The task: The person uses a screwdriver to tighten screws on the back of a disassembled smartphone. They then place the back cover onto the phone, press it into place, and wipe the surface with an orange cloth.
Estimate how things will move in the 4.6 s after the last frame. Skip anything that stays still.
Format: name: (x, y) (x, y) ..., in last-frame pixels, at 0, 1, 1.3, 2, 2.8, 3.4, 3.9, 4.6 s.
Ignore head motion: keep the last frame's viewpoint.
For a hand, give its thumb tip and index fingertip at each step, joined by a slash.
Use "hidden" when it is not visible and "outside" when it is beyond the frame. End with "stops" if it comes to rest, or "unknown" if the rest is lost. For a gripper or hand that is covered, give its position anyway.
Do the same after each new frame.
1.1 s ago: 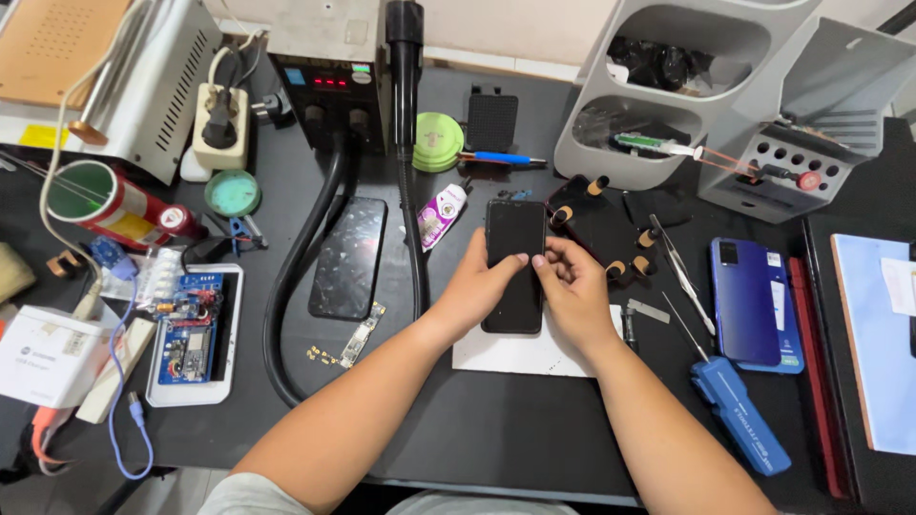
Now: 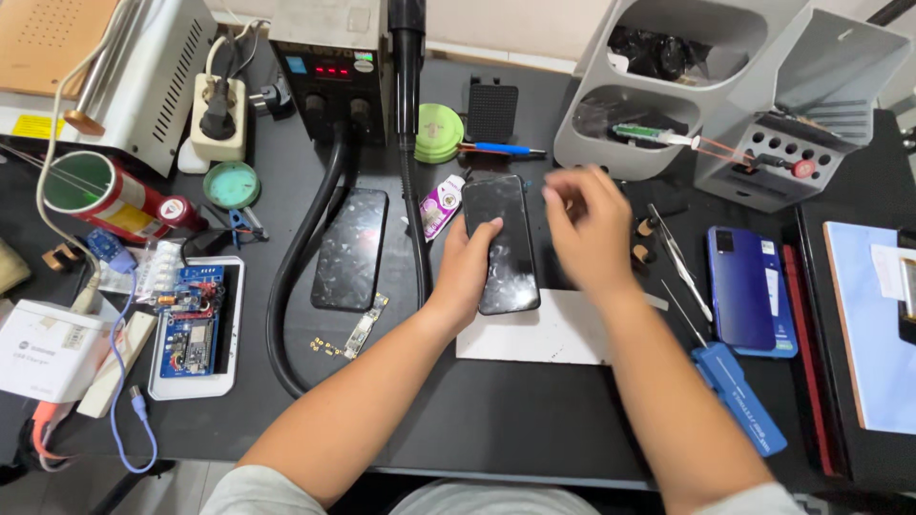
black smartphone: (501, 245) (485, 252) (487, 264) (542, 284) (488, 244) (467, 231) stops
orange plastic pry card: hidden (573, 235) (572, 236) (608, 232) (597, 242) (559, 257) stops
left hand: (497, 219)/(501, 210) (479, 210)/(525, 228) (486, 222)/(528, 235) (549, 305)/(559, 258) (498, 225)/(491, 203) (490, 223)/(461, 194) stops
right hand: (544, 190)/(547, 177) (555, 247)/(566, 235) (556, 249)/(569, 237) (595, 232)/(605, 230) (579, 248)/(578, 236) (538, 279)/(537, 269) stops

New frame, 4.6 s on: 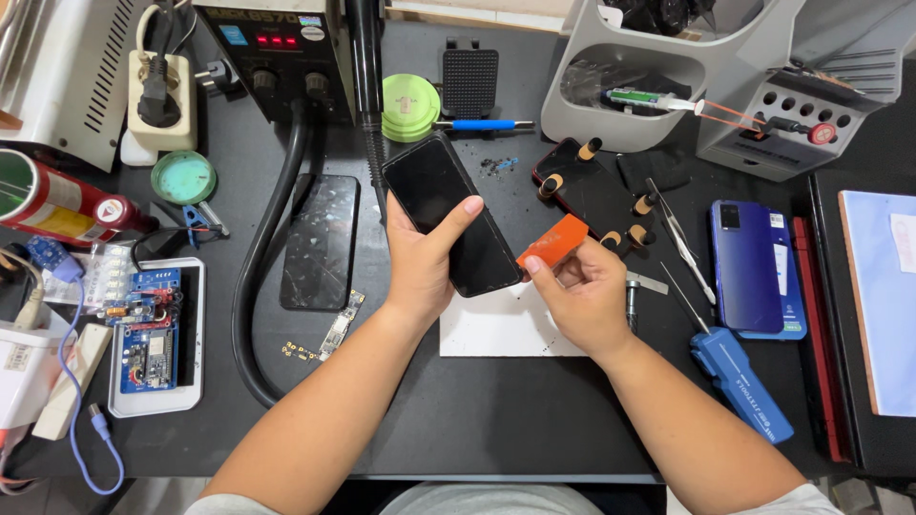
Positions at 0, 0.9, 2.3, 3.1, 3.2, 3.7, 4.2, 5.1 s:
black smartphone: (451, 216) (449, 216) (456, 221) (467, 230) (472, 233) (480, 239) (479, 238) (446, 220)
orange plastic pry card: (554, 243) (545, 262) (550, 256) (558, 259) (560, 260) (567, 260) (565, 254) (548, 264)
left hand: (476, 204)/(442, 173) (476, 206)/(439, 173) (475, 204)/(444, 177) (492, 215)/(463, 189) (498, 219)/(469, 189) (508, 225)/(479, 192) (504, 224)/(478, 193) (457, 197)/(433, 172)
right hand: (531, 265)/(532, 253) (523, 268)/(530, 257) (521, 260)/(523, 260) (527, 262)/(529, 263) (528, 260)/(530, 262) (533, 259)/(535, 260) (529, 259)/(531, 261) (517, 273)/(523, 276)

